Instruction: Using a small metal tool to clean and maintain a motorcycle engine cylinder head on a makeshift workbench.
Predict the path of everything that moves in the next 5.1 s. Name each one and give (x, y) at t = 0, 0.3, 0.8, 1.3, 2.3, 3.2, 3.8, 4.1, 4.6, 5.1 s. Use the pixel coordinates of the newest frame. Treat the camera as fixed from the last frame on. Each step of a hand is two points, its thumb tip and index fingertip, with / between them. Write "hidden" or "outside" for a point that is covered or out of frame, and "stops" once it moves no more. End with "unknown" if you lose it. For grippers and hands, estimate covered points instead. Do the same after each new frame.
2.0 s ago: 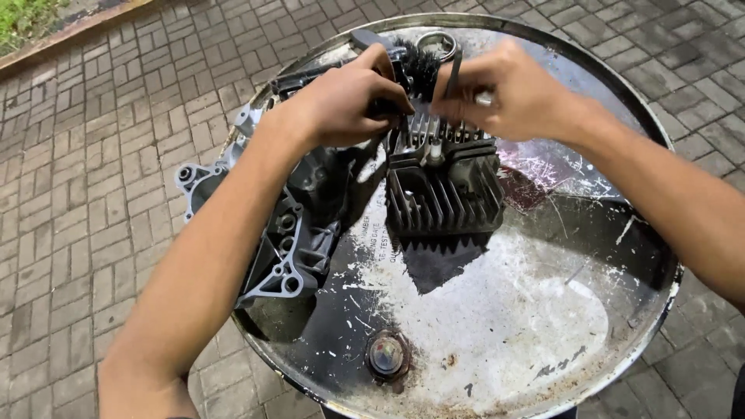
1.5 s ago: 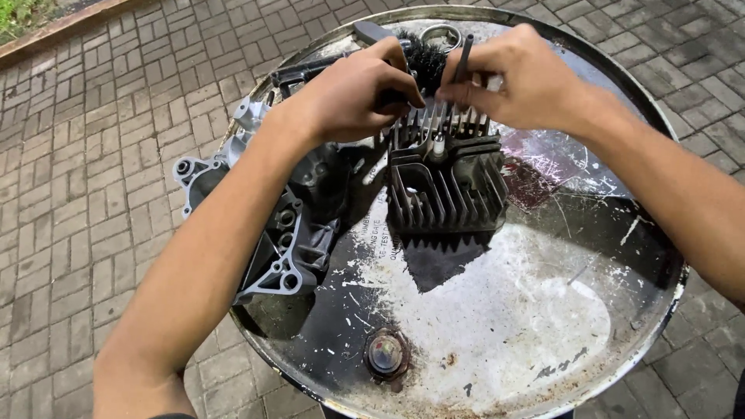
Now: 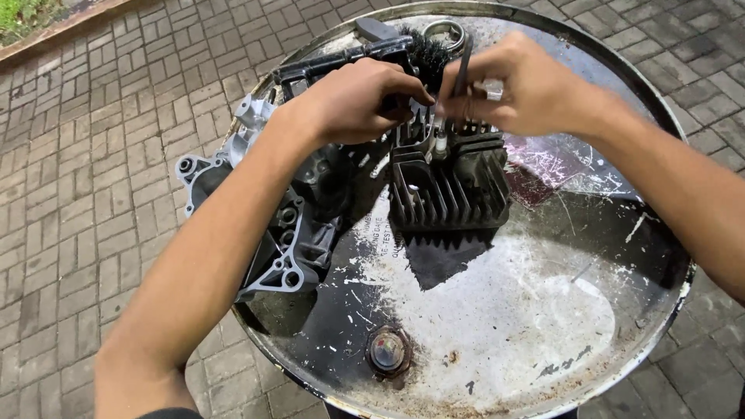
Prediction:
right hand: (446, 112)/(437, 114) (443, 119)/(437, 119) (448, 95)/(440, 94) (448, 99)/(441, 104) (440, 105)/(430, 104) (428, 110)/(426, 108) (441, 106)/(428, 110) (450, 95)/(430, 101) (435, 108)/(425, 108) (434, 118)/(425, 118)

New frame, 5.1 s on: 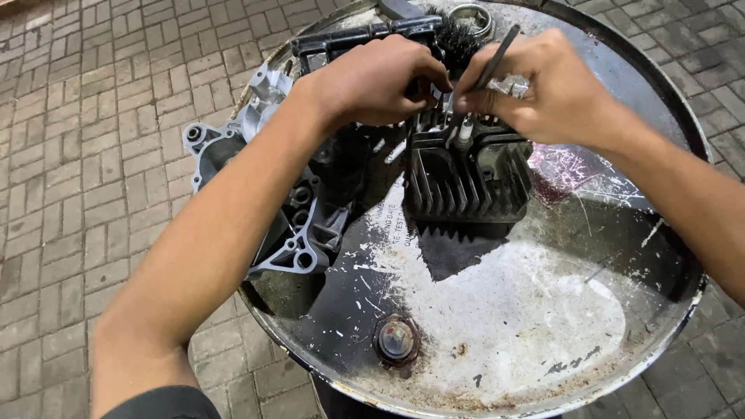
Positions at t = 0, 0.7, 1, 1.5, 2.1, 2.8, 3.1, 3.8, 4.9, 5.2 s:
thin dark metal tool: (485, 76) (490, 61) (491, 63) (485, 68) (487, 70) (484, 74) (486, 73) (485, 81) (491, 69) (489, 70)
left hand: (423, 102)/(446, 90) (425, 103)/(448, 89) (426, 102)/(447, 90) (424, 100)/(450, 87) (420, 99)/(448, 89) (416, 97)/(450, 88) (419, 98)/(450, 90) (405, 96)/(458, 78) (397, 93)/(455, 89) (402, 93)/(457, 88)
right hand: (463, 103)/(455, 102) (463, 77)/(467, 74) (463, 78)/(468, 72) (461, 93)/(456, 93) (459, 95)/(456, 97) (463, 91)/(460, 93) (462, 92)/(461, 91) (462, 108)/(459, 106) (467, 87)/(466, 89) (472, 91)/(461, 90)

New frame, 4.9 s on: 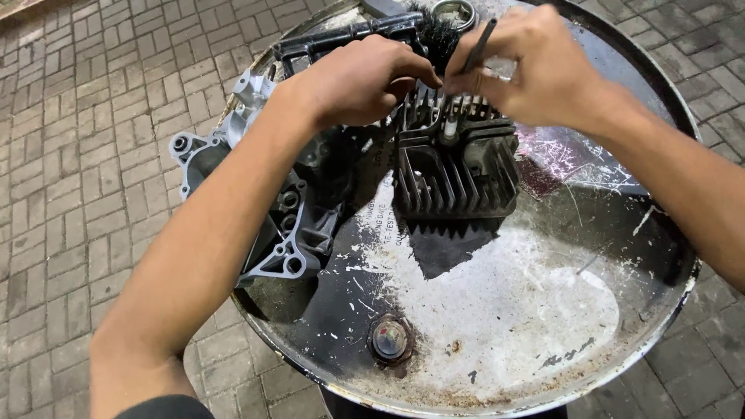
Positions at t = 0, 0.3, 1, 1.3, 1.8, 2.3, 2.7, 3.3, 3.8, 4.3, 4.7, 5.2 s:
thin dark metal tool: (468, 64) (466, 65) (464, 70) (466, 67) (469, 68) (473, 49) (471, 55) (469, 60) (465, 81) (474, 53) (470, 70) (475, 53)
left hand: (378, 92)/(436, 86) (383, 93)/(438, 84) (393, 92)/(438, 85) (382, 91)/(438, 85) (382, 93)/(437, 85) (376, 93)/(438, 86) (378, 91)/(438, 85) (381, 93)/(436, 87) (381, 96)/(435, 86) (375, 92)/(437, 86) stops
right hand: (446, 83)/(445, 85) (451, 87)/(440, 87) (448, 94)/(437, 93) (454, 86)/(440, 88) (450, 89)/(444, 92) (449, 73)/(449, 68) (460, 65)/(448, 74) (445, 82)/(443, 81) (440, 107)/(440, 106) (453, 71)/(447, 74) (450, 89)/(442, 87) (455, 73)/(448, 75)

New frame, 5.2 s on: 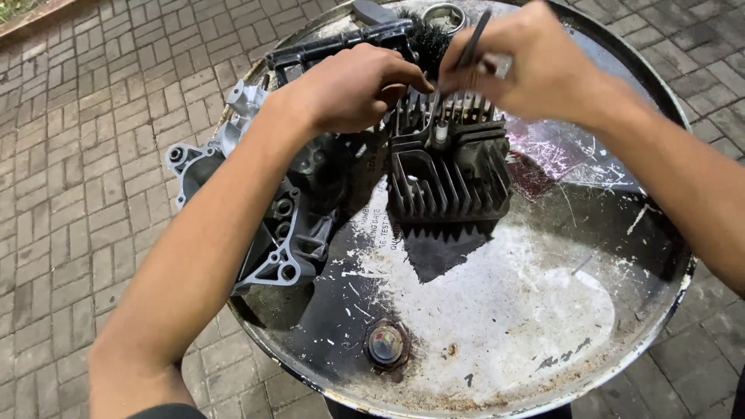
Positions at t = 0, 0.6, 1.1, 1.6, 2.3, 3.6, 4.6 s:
thin dark metal tool: (464, 58) (457, 73) (456, 73) (461, 65) (462, 62) (464, 73) (428, 154)
dark finned cylinder head with spark plug: (448, 158) (448, 158) (448, 156) (449, 157) (448, 156) (450, 157) (464, 165)
left hand: (367, 98)/(429, 90) (374, 104)/(427, 84) (369, 100)/(429, 89) (372, 99)/(429, 90) (369, 99)/(427, 91) (396, 175)/(422, 92) (410, 129)/(417, 103)
right hand: (445, 78)/(438, 81) (442, 102)/(430, 100) (437, 94)/(432, 92) (440, 96)/(433, 93) (446, 79)/(435, 83) (445, 107)/(438, 107) (412, 186)/(415, 174)

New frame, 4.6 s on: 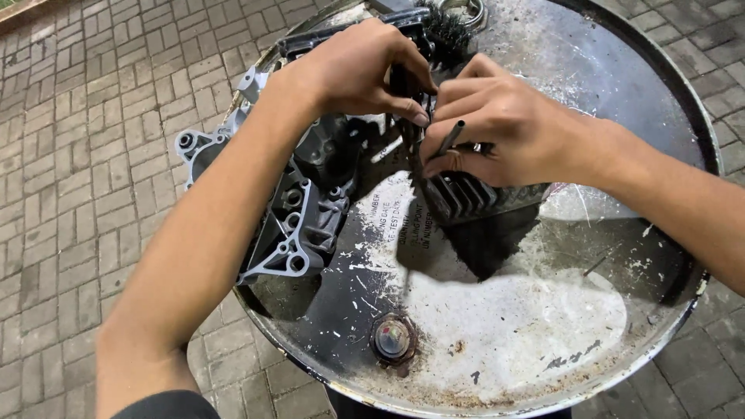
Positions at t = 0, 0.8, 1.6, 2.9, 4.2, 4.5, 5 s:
thin dark metal tool: (443, 148) (449, 140) (444, 149) (451, 141) (452, 135) (456, 133) (457, 132)
right hand: (425, 180)/(429, 168) (425, 173)/(430, 162) (423, 187)/(424, 175) (431, 183)/(428, 173) (435, 186)/(434, 178) (442, 190)/(433, 183) (436, 179)/(440, 171)

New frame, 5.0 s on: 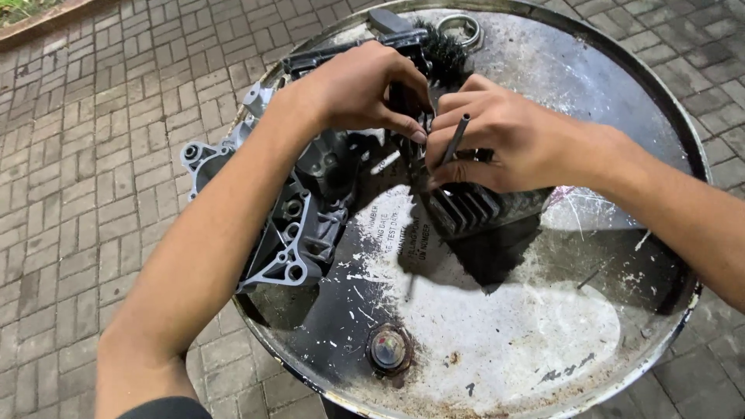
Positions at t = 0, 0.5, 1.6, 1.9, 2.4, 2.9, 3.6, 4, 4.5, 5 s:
thin dark metal tool: (452, 147) (457, 145) (453, 165) (456, 158) (459, 146) (468, 133) (455, 149) stops
right hand: (432, 192)/(435, 184) (440, 199)/(432, 191) (436, 211)/(437, 199) (438, 206)/(433, 195) (440, 202)/(434, 193) (431, 176)/(439, 173) (432, 191)/(428, 184) (435, 197)/(431, 189) (434, 190)/(431, 183) (434, 198)/(435, 188)

